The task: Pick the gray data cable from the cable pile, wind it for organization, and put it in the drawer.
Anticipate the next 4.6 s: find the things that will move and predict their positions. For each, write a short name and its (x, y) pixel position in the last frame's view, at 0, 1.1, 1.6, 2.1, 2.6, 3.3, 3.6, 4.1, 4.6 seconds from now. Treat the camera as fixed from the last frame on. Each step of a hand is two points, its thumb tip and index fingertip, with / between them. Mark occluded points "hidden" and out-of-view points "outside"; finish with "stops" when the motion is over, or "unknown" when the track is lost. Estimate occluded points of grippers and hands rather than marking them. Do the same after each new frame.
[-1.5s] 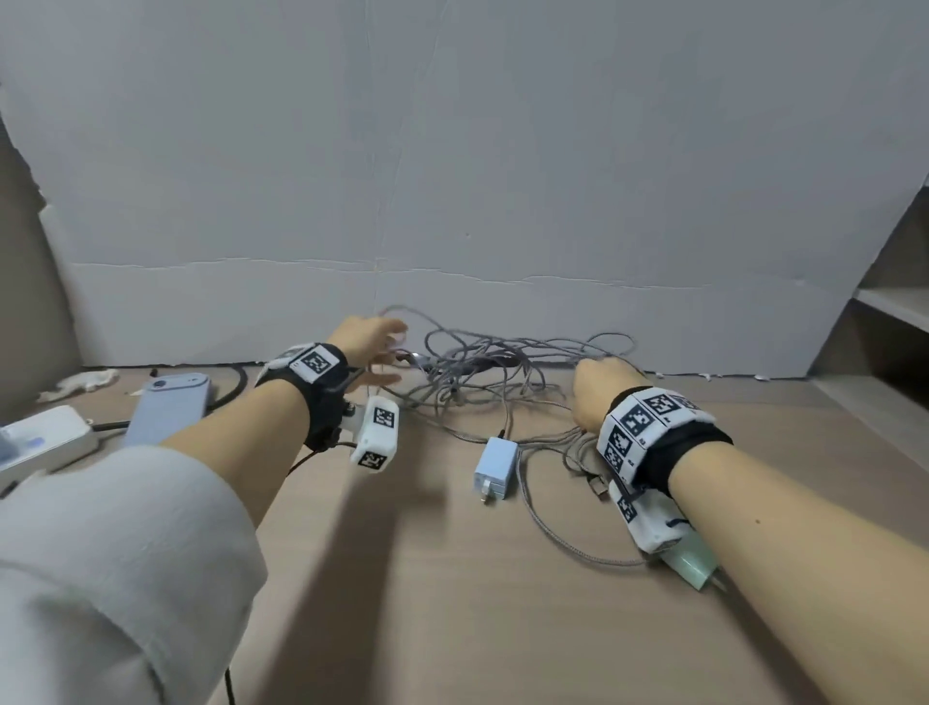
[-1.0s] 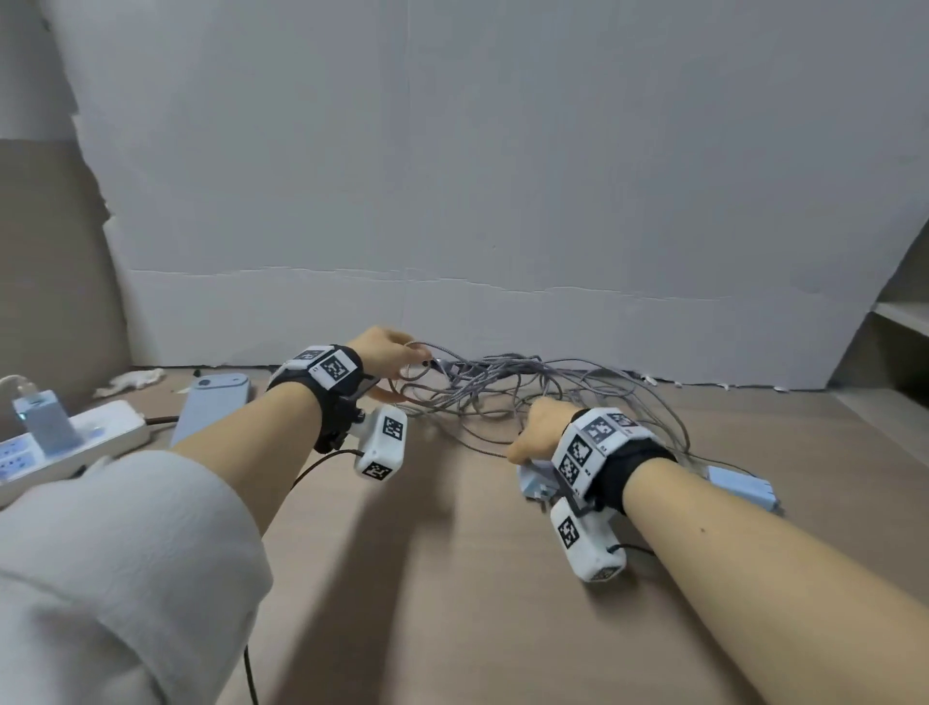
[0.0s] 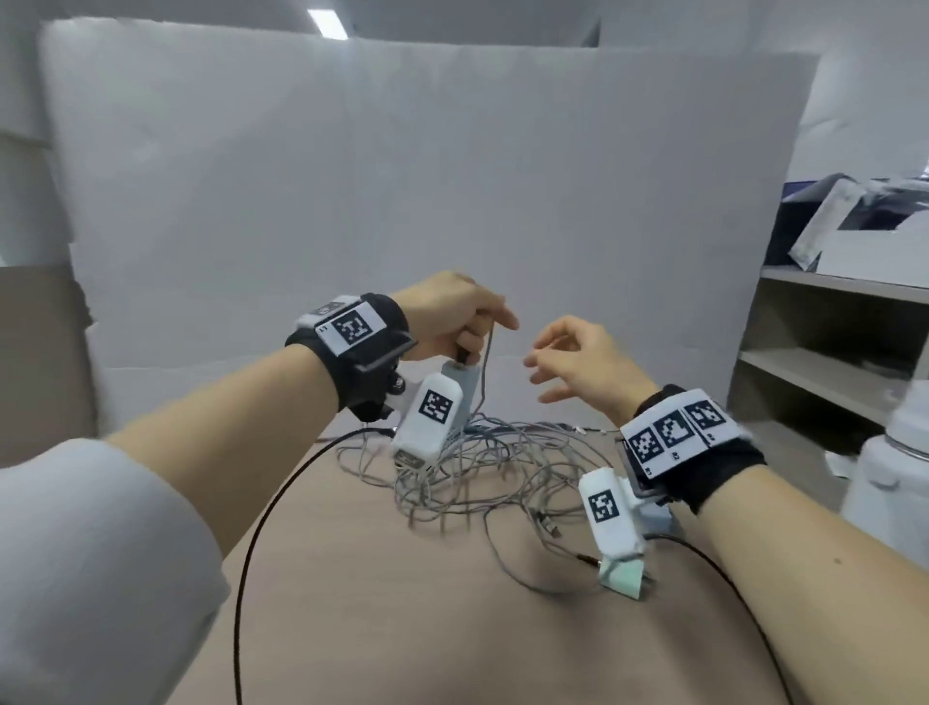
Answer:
gray data cable: (485, 371) (463, 432) (500, 390) (451, 354) (415, 389) (486, 398) (476, 380) (428, 369) (472, 416)
light blue charger plug: (463, 387) (383, 486) (373, 494) (364, 502) stops
tangled pile of gray cables: (486, 468) (486, 447) (483, 441) (479, 451) (484, 457) (481, 446) (462, 435) (464, 463) (475, 457)
left hand: (501, 301)/(511, 327) (427, 428)/(429, 440) (487, 383)/(485, 405) (406, 334)/(419, 355) (320, 366)/(340, 380) (474, 390)/(462, 397) (470, 369)/(463, 379) (377, 322)/(381, 334) (439, 402)/(466, 378)
right hand: (536, 359)/(533, 347) (522, 395)/(519, 389) (505, 402)/(507, 398) (509, 404)/(499, 408) (510, 420)/(509, 421) (538, 402)/(516, 405) (477, 391)/(467, 381) (476, 423)/(486, 434) (482, 417)/(490, 432)

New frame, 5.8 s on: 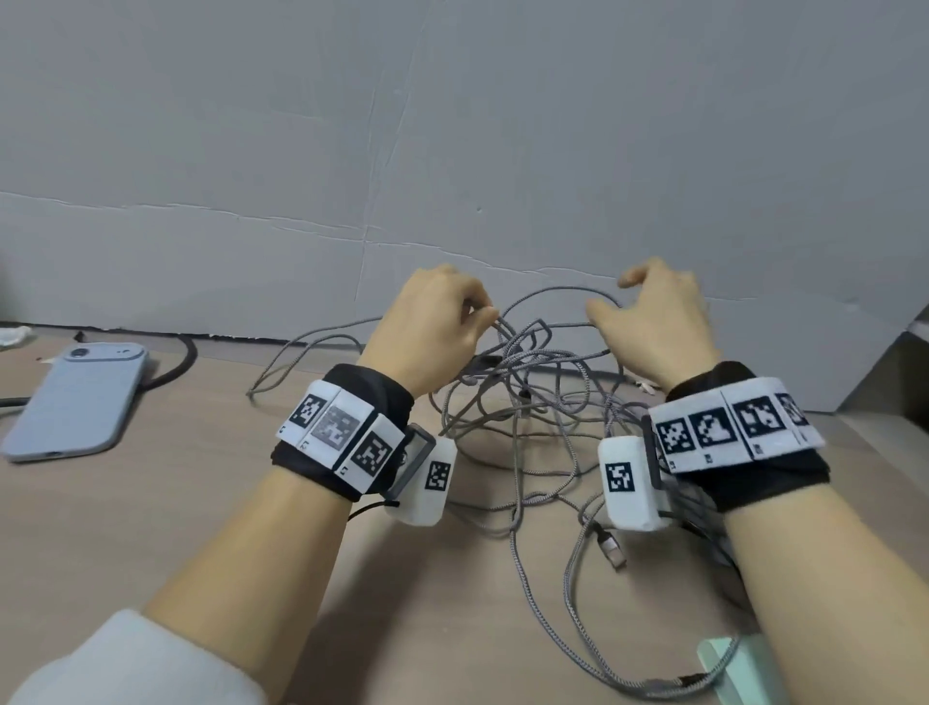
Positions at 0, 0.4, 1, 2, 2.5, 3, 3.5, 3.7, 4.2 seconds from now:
gray data cable: (530, 313) (508, 326) (485, 306) (468, 308) (465, 262) (545, 317) (497, 301) (423, 273) (447, 270)
tangled pile of gray cables: (534, 400) (507, 390) (544, 392) (504, 413) (528, 412) (543, 416) (544, 413) (534, 409) (498, 412)
left hand: (491, 305)/(485, 317) (486, 295)/(491, 316) (408, 268)/(420, 285) (440, 240)/(449, 263) (358, 206)/(379, 235) (531, 321)/(534, 317) (467, 230)/(464, 275) (335, 166)/(354, 222) (405, 181)/(414, 236)
right hand: (597, 300)/(616, 293) (513, 320)/(537, 341) (611, 327)/(591, 312) (485, 304)/(501, 348) (555, 298)/(559, 310) (550, 321)/(538, 333) (539, 343)/(555, 350) (563, 377)/(591, 400) (431, 307)/(442, 261)

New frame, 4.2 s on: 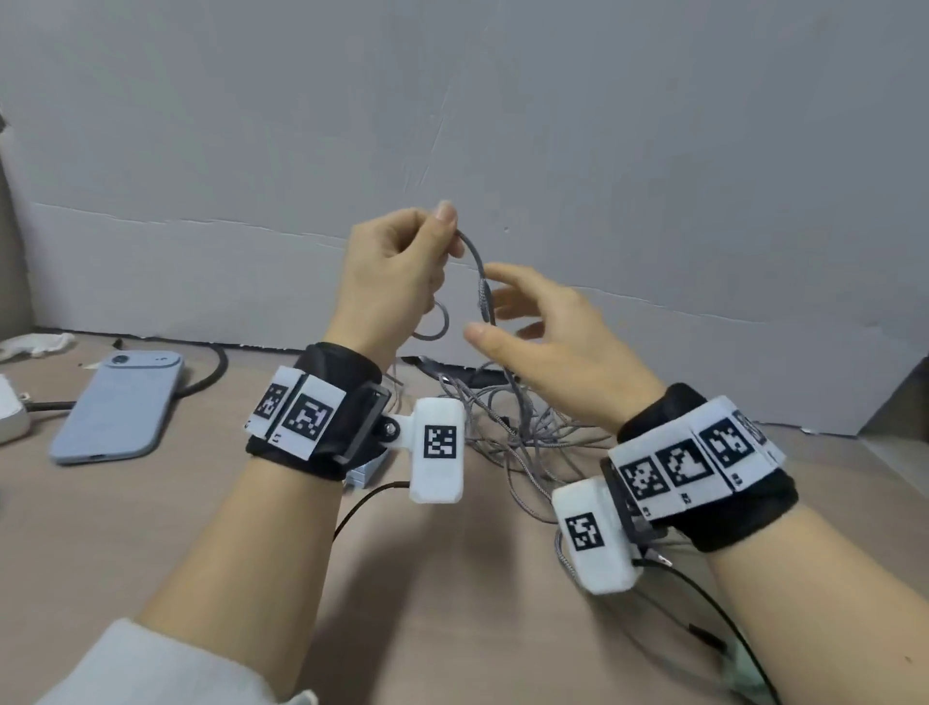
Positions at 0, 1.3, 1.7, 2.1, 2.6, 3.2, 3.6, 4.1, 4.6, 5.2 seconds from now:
gray data cable: (483, 291) (446, 325) (350, 365) (573, 310) (522, 310) (591, 349) (563, 353) (530, 350) (525, 350) (543, 352)
tangled pile of gray cables: (530, 429) (599, 407) (581, 429) (591, 426) (611, 432) (597, 432) (571, 428) (553, 424) (533, 416) (536, 429)
left hand: (447, 207)/(454, 258) (331, 281)/(340, 295) (525, 351)/(524, 368) (547, 263)/(531, 295) (441, 249)/(455, 283) (578, 350)/(560, 371) (551, 329)/(551, 362) (506, 297)/(512, 338) (517, 298)/(512, 341) (546, 302)/(542, 342)
right hand: (468, 326)/(477, 281) (571, 314)/(592, 348) (542, 328)/(548, 352) (575, 370)/(580, 377) (602, 373)/(610, 370) (579, 371)/(591, 352) (569, 376)/(581, 370) (579, 385)/(599, 390) (560, 453)/(574, 453) (535, 379)/(550, 389)

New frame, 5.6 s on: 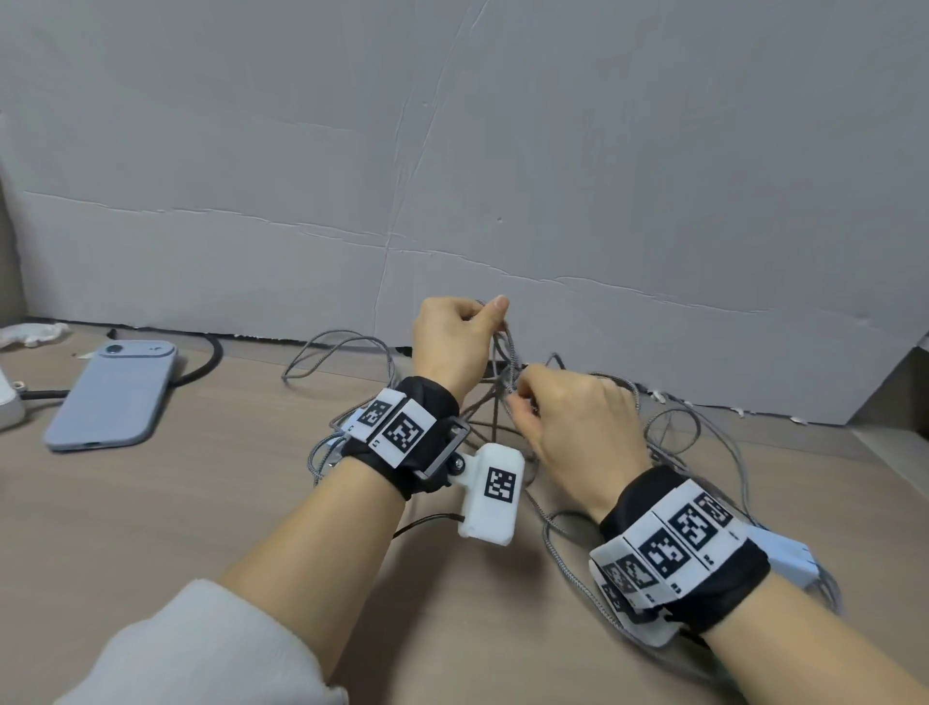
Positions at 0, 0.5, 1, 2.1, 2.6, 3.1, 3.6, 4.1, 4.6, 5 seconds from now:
gray data cable: (507, 352) (531, 338) (531, 341) (474, 293) (472, 280) (461, 284) (488, 283) (514, 286) (521, 283) (523, 340)
tangled pile of gray cables: (505, 414) (558, 412) (555, 424) (526, 419) (548, 420) (544, 425) (544, 428) (537, 430) (532, 446) (522, 430)
left hand: (503, 292)/(505, 331) (510, 286)/(513, 322) (539, 299)/(536, 335) (417, 229)/(424, 268) (407, 228)/(416, 267) (400, 249)/(403, 287) (437, 215)/(435, 262) (477, 209)/(466, 259) (466, 199)/(459, 253) (449, 332)/(508, 283)
right hand: (512, 403)/(533, 408) (557, 378)/(568, 369) (514, 347)/(528, 330) (590, 387)/(508, 295) (601, 345)/(602, 334) (603, 314)/(596, 316) (576, 374)/(607, 348) (559, 272)/(562, 322) (501, 382)/(531, 406) (545, 365)/(546, 382)

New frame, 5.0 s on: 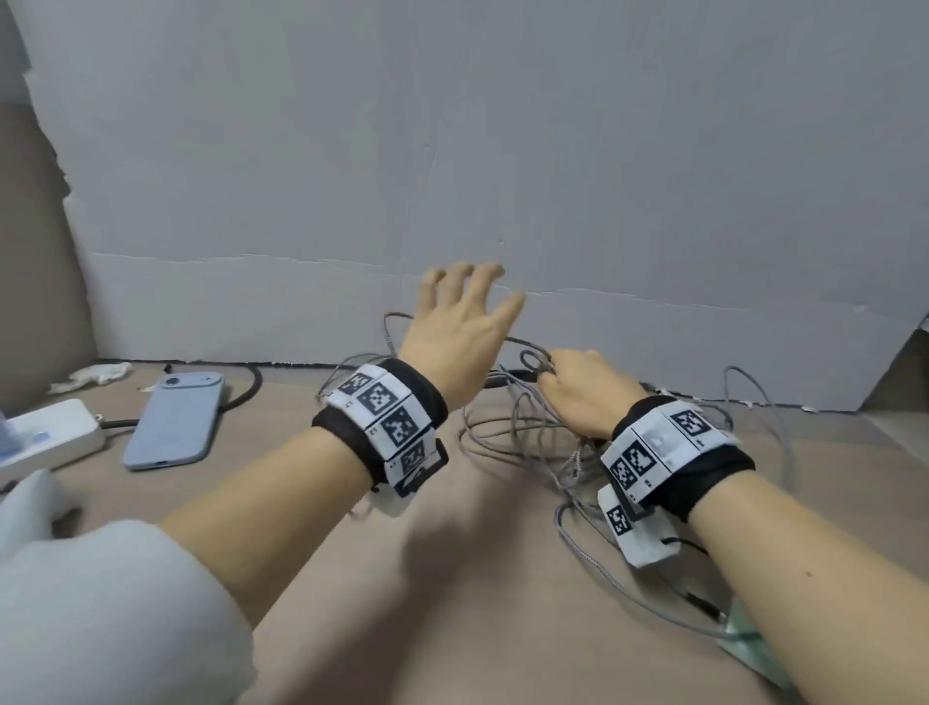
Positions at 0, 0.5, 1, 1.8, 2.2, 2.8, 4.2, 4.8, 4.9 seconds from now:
gray data cable: (525, 349) (548, 370) (574, 362) (548, 289) (477, 358) (583, 347) (539, 260) (673, 349) (683, 285)
tangled pile of gray cables: (530, 429) (554, 430) (575, 437) (580, 444) (575, 450) (584, 454) (595, 454) (642, 468) (635, 468)
left hand: (458, 346)/(508, 299) (550, 343)/(539, 356) (564, 340)/(550, 366) (494, 237)/(502, 275) (393, 319)/(395, 307) (561, 320)/(550, 344) (407, 127)/(429, 141) (640, 323)/(651, 340) (618, 235)/(636, 256)
right hand: (547, 370)/(550, 385) (563, 376)/(569, 379) (553, 358)/(601, 392) (588, 341)/(593, 370) (594, 373)/(604, 397) (598, 380)/(609, 405) (668, 420)/(694, 438) (682, 378)/(674, 362) (691, 406)/(682, 393)

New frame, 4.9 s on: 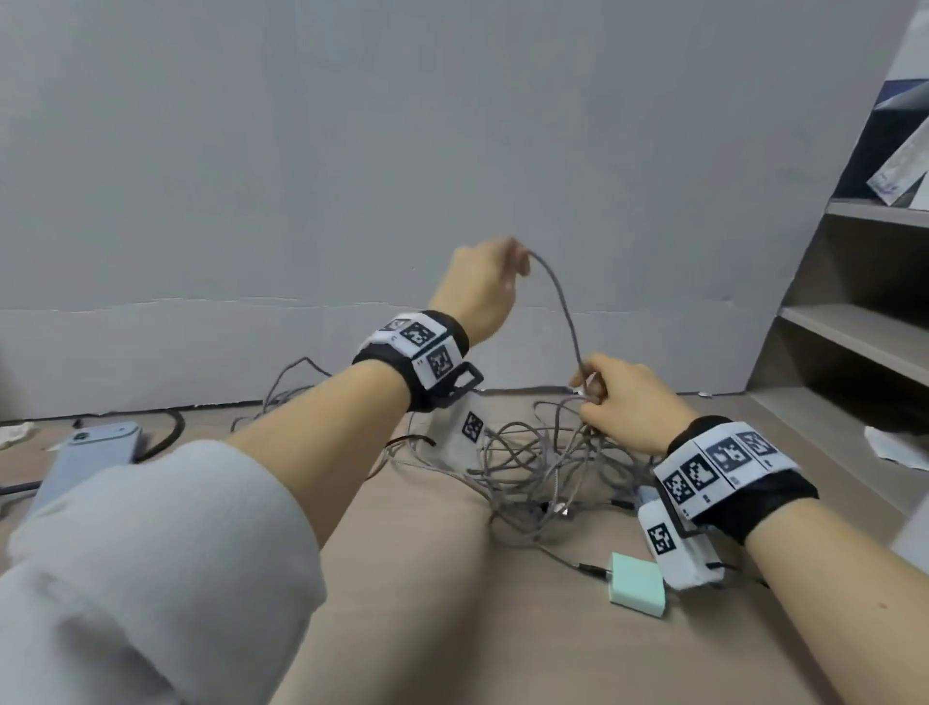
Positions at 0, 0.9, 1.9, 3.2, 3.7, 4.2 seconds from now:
gray data cable: (560, 298) (622, 342) (594, 311) (263, 425) (331, 328) (405, 349)
tangled pile of gray cables: (537, 465) (567, 451) (540, 462) stops
left hand: (499, 258)/(519, 275) (592, 316)/(597, 336) (570, 297)/(576, 310) (245, 468)/(249, 484) (300, 321)/(292, 324) (321, 476)/(319, 463)
right hand: (582, 404)/(573, 393) (608, 383)/(608, 378) (581, 318)/(583, 328) (231, 556)/(252, 428) (364, 318)/(355, 331) (432, 343)/(446, 344)

